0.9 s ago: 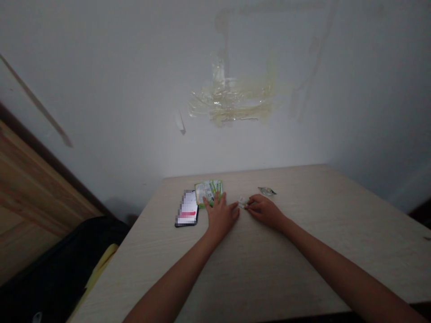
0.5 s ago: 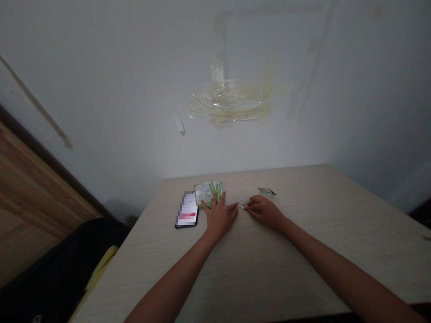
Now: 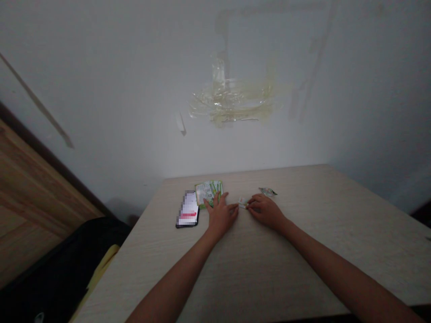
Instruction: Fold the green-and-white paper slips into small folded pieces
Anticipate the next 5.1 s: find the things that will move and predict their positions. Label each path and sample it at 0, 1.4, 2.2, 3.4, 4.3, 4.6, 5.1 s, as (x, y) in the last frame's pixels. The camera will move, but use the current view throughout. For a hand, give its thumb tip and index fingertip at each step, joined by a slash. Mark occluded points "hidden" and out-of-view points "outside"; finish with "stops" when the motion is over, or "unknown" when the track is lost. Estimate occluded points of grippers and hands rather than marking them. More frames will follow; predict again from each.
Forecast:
right hand: (250, 209)/(246, 210) (248, 208)/(245, 208) (251, 207)/(248, 207) (250, 208)/(247, 207) (248, 204)/(243, 199) (251, 205)/(248, 205) (252, 208)/(249, 208)

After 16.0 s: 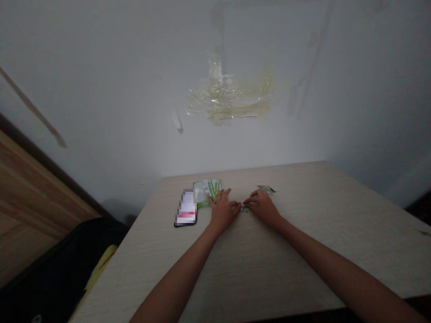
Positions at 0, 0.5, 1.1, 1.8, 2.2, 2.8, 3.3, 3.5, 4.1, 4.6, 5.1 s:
right hand: (247, 204)/(245, 203) (246, 205)/(244, 203) (247, 204)/(245, 202) (248, 206)/(245, 205) (248, 208)/(244, 206) (248, 205)/(245, 203) (248, 201)/(245, 199) (249, 200)/(247, 200) (248, 204)/(246, 203) (248, 208)/(244, 208) (249, 211)/(245, 213)

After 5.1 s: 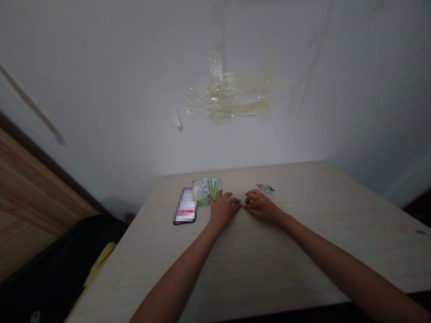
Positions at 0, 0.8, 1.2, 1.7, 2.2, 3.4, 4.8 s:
right hand: (248, 210)/(244, 212) (249, 203)/(246, 203) (247, 204)/(244, 203) (247, 202)/(245, 202) (247, 199)/(244, 198) (246, 206)/(245, 208) (247, 205)/(245, 205)

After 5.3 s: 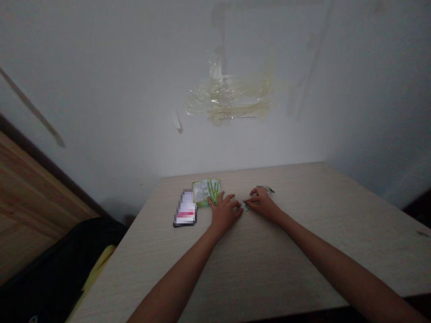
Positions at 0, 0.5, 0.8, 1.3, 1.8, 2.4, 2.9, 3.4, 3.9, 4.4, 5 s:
right hand: (247, 203)/(245, 202) (248, 202)/(245, 200) (248, 203)/(245, 203) (247, 207)/(247, 207) (247, 212)/(246, 212) (248, 206)/(246, 207) (248, 206)/(246, 206) (247, 201)/(245, 201) (248, 200)/(245, 199) (248, 207)/(245, 208) (248, 212)/(245, 213)

